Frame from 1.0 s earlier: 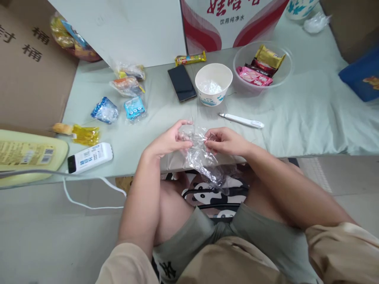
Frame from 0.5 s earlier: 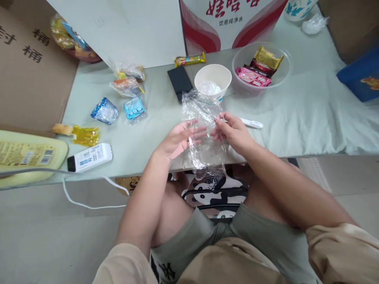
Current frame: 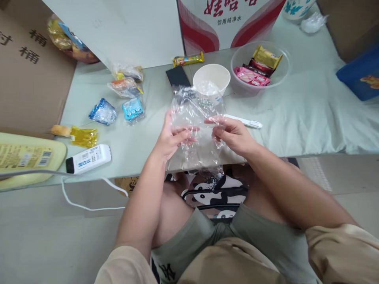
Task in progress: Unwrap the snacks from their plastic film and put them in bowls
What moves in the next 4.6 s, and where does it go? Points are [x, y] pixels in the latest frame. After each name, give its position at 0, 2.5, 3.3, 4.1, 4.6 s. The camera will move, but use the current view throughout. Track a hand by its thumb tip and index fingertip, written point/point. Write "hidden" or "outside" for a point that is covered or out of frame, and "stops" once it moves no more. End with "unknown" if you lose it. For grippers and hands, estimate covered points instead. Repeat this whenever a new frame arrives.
clear plastic film: [197, 133] [197, 143] [204, 127] [208, 131] [203, 126]
black smartphone: [179, 81] [175, 82] [174, 87] stops
left hand: [194, 131]/[185, 115] [191, 96]/[173, 75] [199, 125]/[194, 123] [198, 137]/[191, 128] [205, 139]/[203, 129]
right hand: [210, 129]/[202, 125] [206, 137]/[207, 140] [210, 119]/[215, 122] [213, 133]/[221, 119] [201, 137]/[212, 135]

